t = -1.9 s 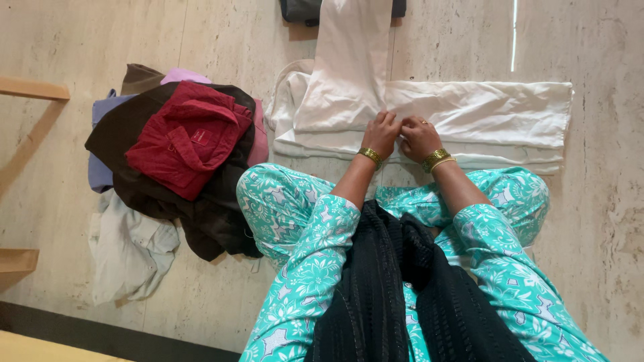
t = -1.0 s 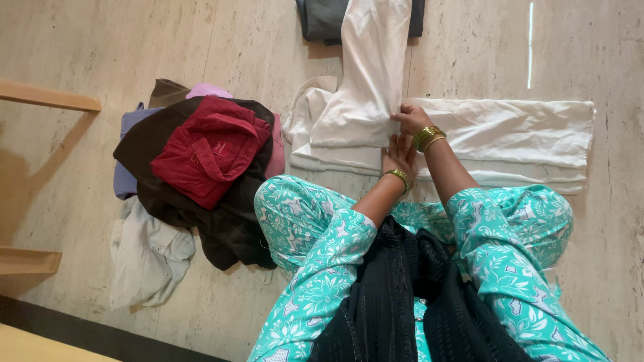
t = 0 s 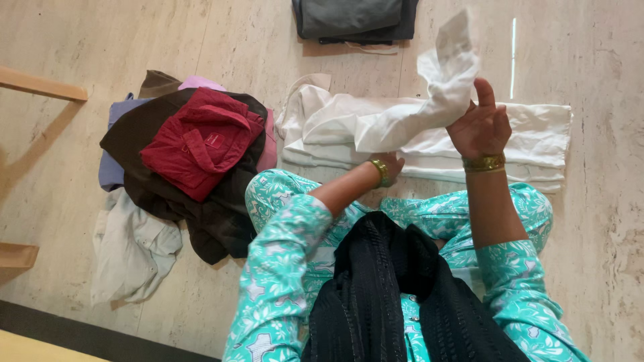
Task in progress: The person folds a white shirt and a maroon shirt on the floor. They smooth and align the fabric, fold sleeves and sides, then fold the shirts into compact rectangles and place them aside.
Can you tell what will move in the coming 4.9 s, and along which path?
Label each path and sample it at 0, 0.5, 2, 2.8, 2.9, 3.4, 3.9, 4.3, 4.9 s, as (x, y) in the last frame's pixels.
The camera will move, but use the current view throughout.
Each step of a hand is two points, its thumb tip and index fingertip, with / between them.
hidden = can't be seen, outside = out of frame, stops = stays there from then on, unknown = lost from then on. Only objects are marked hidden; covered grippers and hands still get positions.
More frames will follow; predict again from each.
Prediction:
left hand: (399, 182)/(404, 163) (361, 150)/(360, 133) (390, 181)/(396, 166) (387, 145)/(387, 142) (391, 150)/(390, 138) (371, 144)/(370, 134) (261, 80)/(270, 72) (292, 91)/(290, 86) (320, 130)/(315, 121)
right hand: (504, 109)/(480, 82) (522, 120)/(486, 114) (418, 137)/(418, 131) (406, 145)/(404, 134) (413, 138)/(411, 129) (468, 118)/(472, 108) (508, 120)/(502, 118) (565, 112)/(551, 106) (566, 129)/(565, 108)

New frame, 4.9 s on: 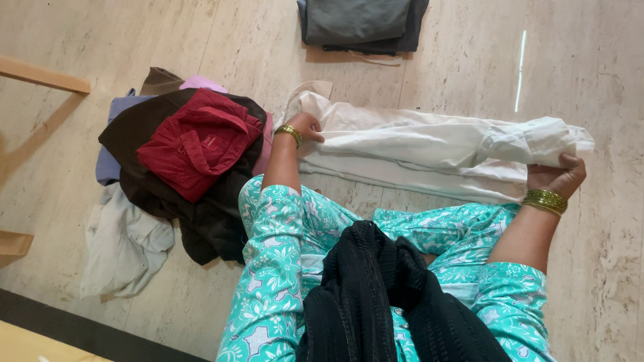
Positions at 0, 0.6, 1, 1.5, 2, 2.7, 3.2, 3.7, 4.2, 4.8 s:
left hand: (321, 140)/(317, 130) (321, 122)/(316, 120) (321, 122)/(317, 121) (324, 134)/(321, 125) (317, 134)/(315, 129) (315, 136)/(314, 132) (317, 145)/(317, 136) (315, 147)/(314, 137) (317, 140)/(316, 134) (313, 134)/(317, 130)
right hand: (565, 156)/(565, 135) (567, 149)/(561, 138) (566, 157)/(580, 163) (516, 151)/(538, 146) (617, 168)/(609, 147) (598, 175)/(590, 167) (533, 148)/(558, 143) (538, 145)/(557, 145) (623, 161)/(620, 163) outside/(634, 194)

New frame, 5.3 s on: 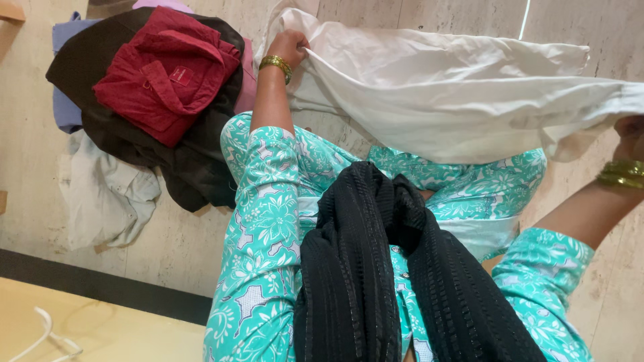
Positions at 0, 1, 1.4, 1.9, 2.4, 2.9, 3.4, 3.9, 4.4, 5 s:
white shirt: (433, 93) (426, 77) (420, 74) (418, 77) (419, 78) (432, 75) (444, 76) (420, 75) (422, 67) (422, 65)
left hand: (305, 52)/(305, 48) (317, 45)/(311, 39) (320, 19)/(314, 22) (316, 25)/(311, 29) (318, 41)/(307, 34) (308, 44)/(302, 39) (308, 28)/(301, 25) (279, 13)/outside (291, 22)/(293, 15) (291, 8)/outside

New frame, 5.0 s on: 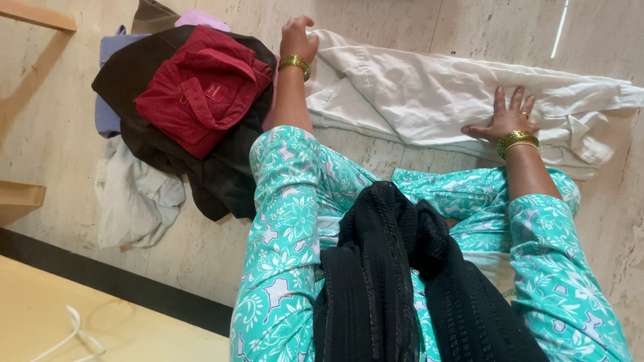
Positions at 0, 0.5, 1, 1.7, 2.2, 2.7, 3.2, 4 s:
white shirt: (443, 101) (442, 100) (446, 106) (444, 109) (441, 105) (440, 104) (451, 101) (454, 107)
left hand: (314, 38)/(310, 25) (322, 58)/(320, 35) (325, 57)/(319, 54) (316, 53)/(311, 40) (316, 49)/(303, 39) (343, 52)/(345, 45) (427, 130)/(435, 97) (414, 114)/(419, 81)
right hand: (461, 135)/(500, 88) (461, 131)/(496, 88) (467, 130)/(494, 92) (470, 128)/(491, 94) (469, 127)/(491, 92) (467, 118)/(496, 85) (426, 121)/(438, 90) (467, 98)/(496, 84)

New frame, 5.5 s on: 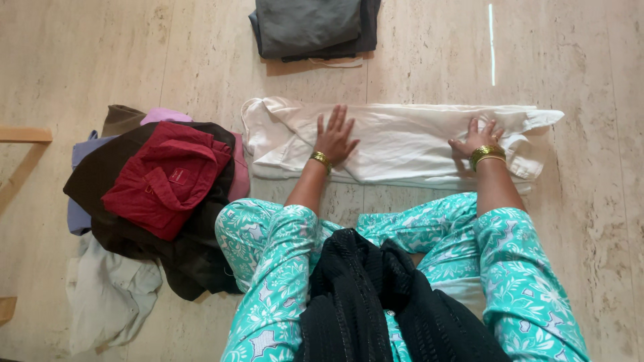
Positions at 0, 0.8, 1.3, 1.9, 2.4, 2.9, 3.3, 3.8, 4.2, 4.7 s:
white shirt: (394, 145) (411, 149) (404, 149) (404, 146) (402, 149) (399, 146) (403, 139) stops
left hand: (358, 141)/(351, 120) (372, 155)/(360, 130) (372, 156)/(360, 131) (369, 154)/(358, 130) (369, 154)/(357, 130) (367, 153)/(355, 131) (369, 150)/(355, 131) (408, 163)/(395, 133) (398, 159)/(386, 135) (400, 158)/(388, 135)
right hand: (446, 141)/(474, 117) (512, 132)/(540, 118) (585, 175)/(592, 178) (562, 160)/(568, 158) (567, 133)/(583, 129) (473, 149)/(482, 137) (532, 134)/(565, 130) (540, 131)/(549, 129) (541, 144)/(576, 144) (527, 129)/(528, 128)

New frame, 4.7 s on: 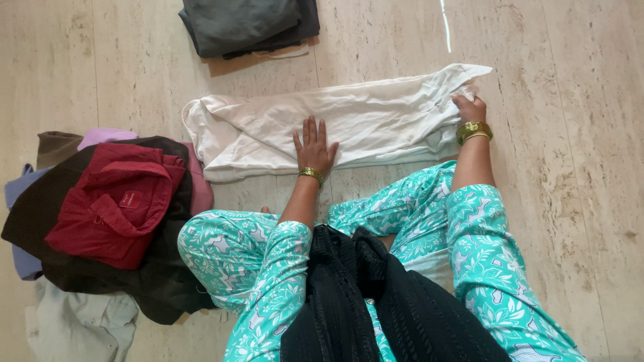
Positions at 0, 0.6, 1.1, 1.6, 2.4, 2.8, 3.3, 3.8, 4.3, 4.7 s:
white shirt: (337, 124) (293, 122) (296, 125) (290, 123) (289, 125) (286, 125) (286, 123) (284, 128) (290, 127) (291, 127)
left hand: (337, 142)/(321, 119) (325, 144)/(316, 119) (328, 143)/(318, 120) (331, 147)/(320, 124) (306, 138)/(294, 121) (290, 124)/(278, 107) (284, 128)/(276, 113) (281, 132)/(269, 116) (327, 134)/(296, 114) (323, 136)/(302, 134)
right hand: (452, 94)/(454, 93) (347, 125)/(351, 105) (346, 134)/(349, 120) (326, 149)/(331, 122) (315, 155)/(318, 130) (318, 168)/(315, 134) (311, 168)/(310, 136) (309, 158)/(312, 126) (347, 121)/(358, 104) (347, 122)/(356, 105)

